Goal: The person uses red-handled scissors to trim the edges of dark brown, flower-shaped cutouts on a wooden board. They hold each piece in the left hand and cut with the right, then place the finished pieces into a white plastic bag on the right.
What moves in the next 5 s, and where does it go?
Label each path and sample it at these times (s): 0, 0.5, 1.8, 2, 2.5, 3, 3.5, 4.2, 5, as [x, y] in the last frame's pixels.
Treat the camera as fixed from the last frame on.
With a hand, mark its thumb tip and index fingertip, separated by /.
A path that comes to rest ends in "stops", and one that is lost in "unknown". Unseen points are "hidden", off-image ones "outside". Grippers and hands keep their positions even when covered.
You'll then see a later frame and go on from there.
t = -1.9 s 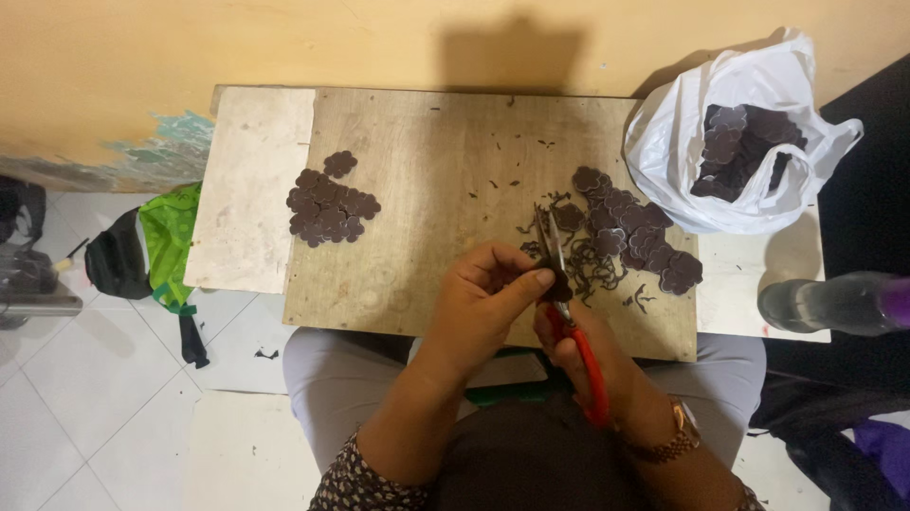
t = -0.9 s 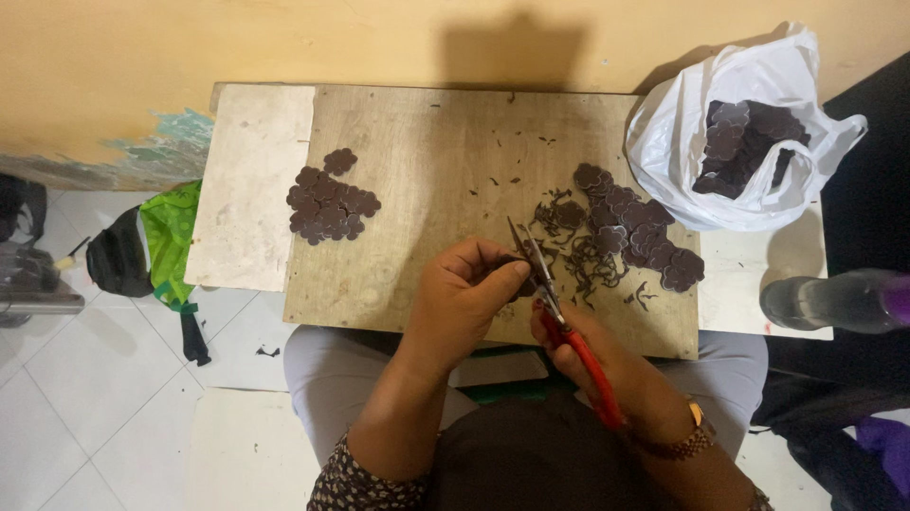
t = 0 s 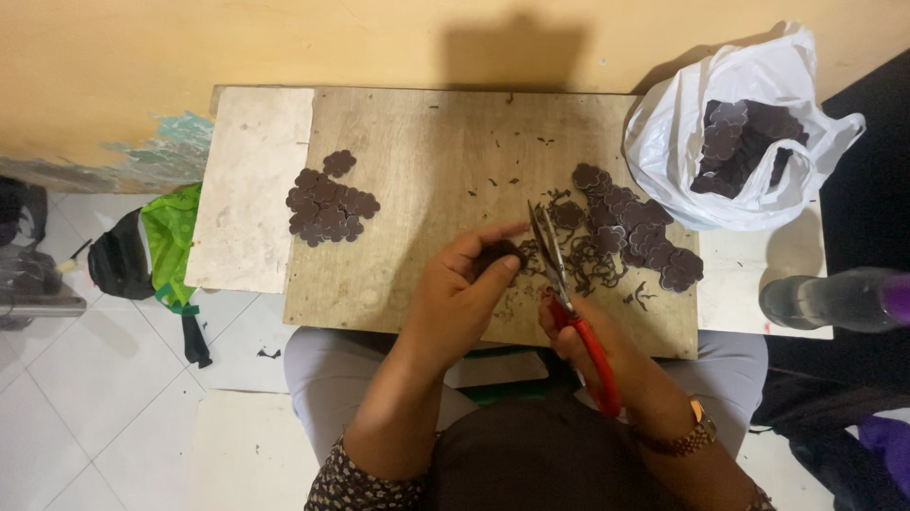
red-handled scissors: [567, 307] [557, 314] [552, 320] [551, 321] [551, 321] [552, 320] [554, 319] [556, 320] [563, 321]
dark brown flower-shaped cutout: [500, 258] [508, 251] [512, 262] [511, 263] [508, 261] [509, 259] [517, 261] [519, 263] [530, 273]
left hand: [514, 260]/[525, 232] [513, 261]/[513, 241] [519, 270]/[503, 245] [520, 271]/[503, 246] [517, 270]/[499, 247] [510, 269]/[488, 242] [522, 274]/[510, 254] [520, 273]/[520, 260] [534, 281]/[529, 272]
right hand: [562, 333]/[549, 334] [549, 345]/[537, 331] [546, 355]/[531, 337] [551, 356]/[533, 342] [555, 351]/[545, 350] [555, 350]/[553, 353] [553, 355]/[527, 329] [562, 357]/[538, 342] [573, 357]/[536, 344]

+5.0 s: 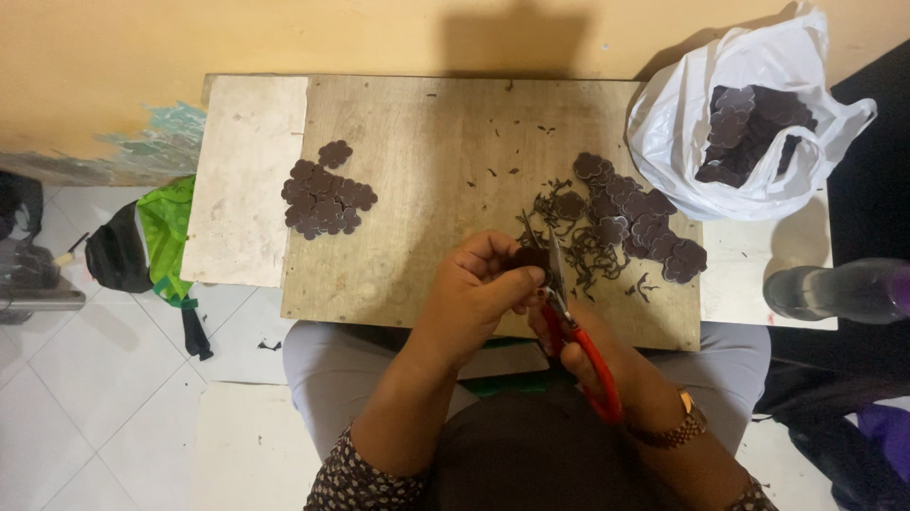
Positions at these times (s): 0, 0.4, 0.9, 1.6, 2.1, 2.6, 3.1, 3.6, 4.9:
dark brown flower-shaped cutout: [530, 265] [537, 264] [539, 270] [519, 265] [516, 270] [515, 270] [507, 259] [509, 254] [516, 254]
left hand: [534, 273]/[530, 264] [540, 273]/[538, 260] [541, 271]/[534, 266] [516, 257]/[520, 256] [519, 266]/[523, 267] [516, 265]/[523, 267] [518, 262]/[521, 252] [514, 259]/[518, 262] [523, 258]/[524, 261]
right hand: [574, 350]/[537, 337] [579, 341]/[544, 338] [566, 338]/[541, 320] [564, 337]/[538, 333] [559, 344]/[539, 332] [556, 336]/[550, 343] [556, 326]/[550, 330] [554, 345]/[535, 333] [552, 338]/[542, 332]

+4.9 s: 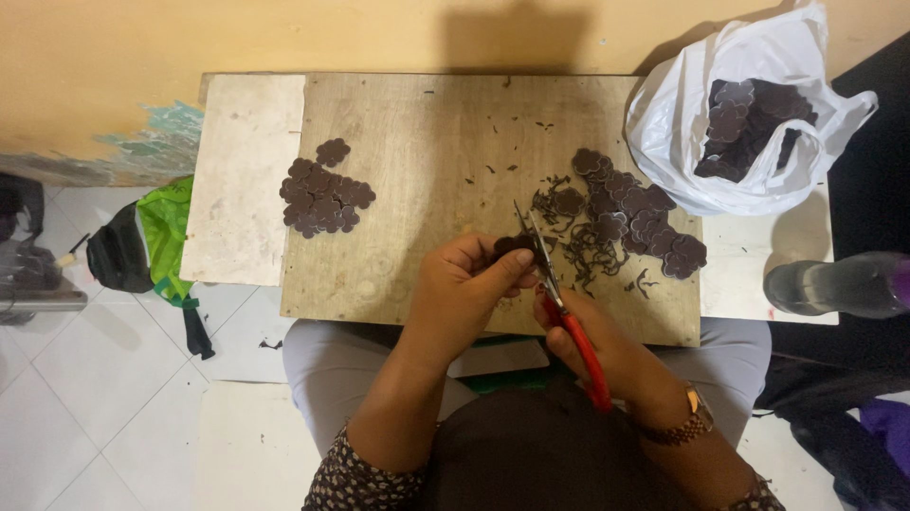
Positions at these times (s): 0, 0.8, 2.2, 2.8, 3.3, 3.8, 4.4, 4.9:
left hand: [522, 255]/[523, 257] [519, 253]/[521, 258] [508, 261]/[487, 236] [515, 261]/[493, 235] [513, 271]/[494, 241] [513, 271]/[492, 244] stops
right hand: [551, 335]/[542, 329] [556, 331]/[544, 332] [554, 338]/[557, 337] [556, 350]/[541, 335] [553, 358]/[543, 336] [553, 360]/[546, 339] [550, 358]/[541, 334] [563, 358]/[537, 350]

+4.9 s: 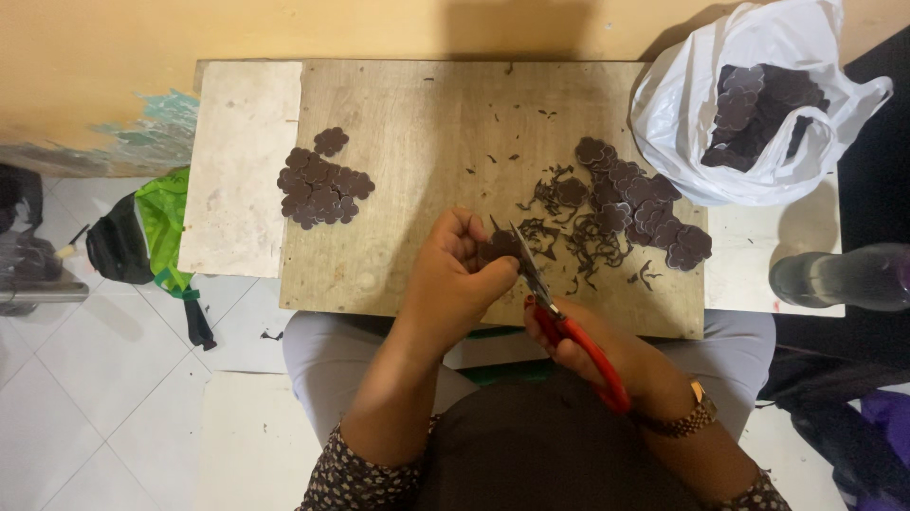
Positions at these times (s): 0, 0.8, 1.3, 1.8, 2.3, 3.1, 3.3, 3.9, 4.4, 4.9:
dark brown flower-shaped cutout: [502, 248] [500, 246] [503, 245] [510, 249] [518, 254] [528, 260] [533, 262] [528, 264] stops
left hand: [511, 261]/[488, 241] [512, 258]/[486, 234] [509, 256]/[482, 233] [516, 265]/[501, 242] [523, 258]/[520, 251] [527, 260]/[532, 258] [531, 258]/[538, 260] [526, 263]/[526, 253] [528, 264]/[523, 253] [521, 266]/[509, 247]
right hand: [565, 352]/[539, 342] [551, 343]/[550, 337] [553, 340]/[554, 337] [557, 349]/[539, 330] [564, 346]/[538, 326] [580, 346]/[531, 310] [578, 348]/[534, 317] [562, 353]/[538, 317] [568, 356]/[539, 324] [570, 354]/[549, 332]

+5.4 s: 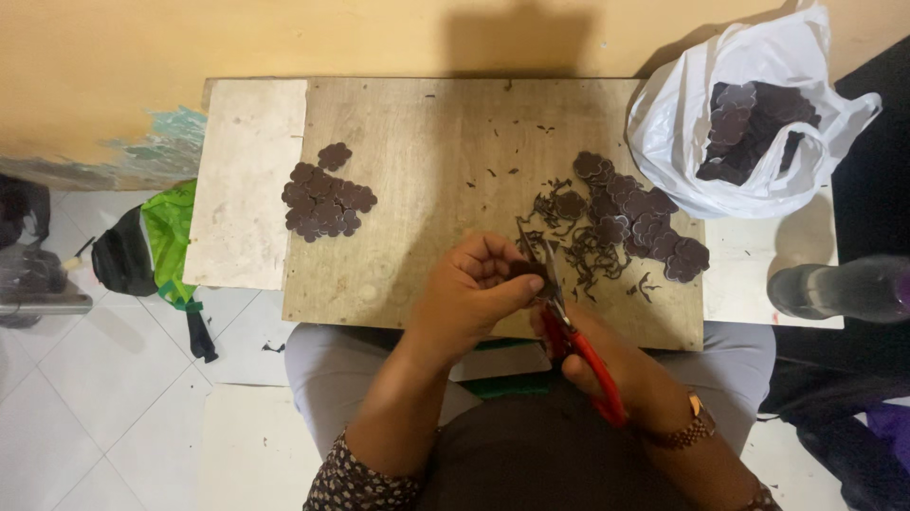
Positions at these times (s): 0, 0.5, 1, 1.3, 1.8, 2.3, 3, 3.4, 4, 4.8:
dark brown flower-shaped cutout: [529, 277] [535, 281] [534, 285] [535, 283] [536, 291] [533, 289] [515, 269] [509, 255] [514, 266] [510, 272]
left hand: [532, 281]/[522, 264] [536, 280]/[532, 268] [532, 278]/[529, 271] [532, 276]/[530, 268] [533, 282]/[536, 278] [525, 279]/[527, 272] [509, 267]/[514, 258] [511, 258]/[506, 245] [520, 275]/[511, 256] [520, 279]/[500, 250]

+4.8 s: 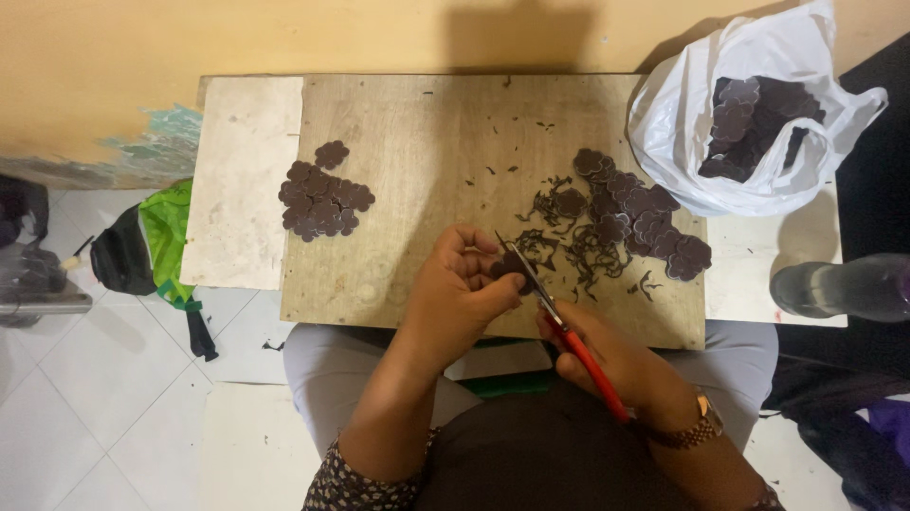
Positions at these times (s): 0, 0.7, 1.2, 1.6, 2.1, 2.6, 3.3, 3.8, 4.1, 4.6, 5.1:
red-handled scissors: [556, 321] [553, 323] [556, 321] [563, 314] [566, 318] [564, 317] [567, 320] [583, 293] [611, 267] [622, 253] [631, 249]
dark brown flower-shaped cutout: [509, 271] [507, 273] [517, 271] [530, 271] [540, 282] [536, 288] [531, 290] [524, 276] [516, 272] [505, 248] [475, 225]
left hand: [519, 279]/[500, 249] [515, 280]/[491, 256] [527, 280]/[504, 256] [527, 273]/[523, 263] [532, 281]/[533, 276] [532, 280]/[532, 277] [527, 277]/[536, 280] [519, 263]/[525, 259] [525, 265]/[526, 250] [509, 241]/[507, 220] [471, 239]/[475, 225]
right hand: [561, 368]/[546, 340] [561, 368]/[542, 347] [561, 367]/[536, 336] [579, 362]/[530, 324] [576, 360]/[538, 335] [569, 354]/[545, 335] [577, 360]/[545, 340] [582, 314]/[561, 322] [591, 278]/[580, 291] [611, 259]/[598, 278] [616, 248]/[600, 267]

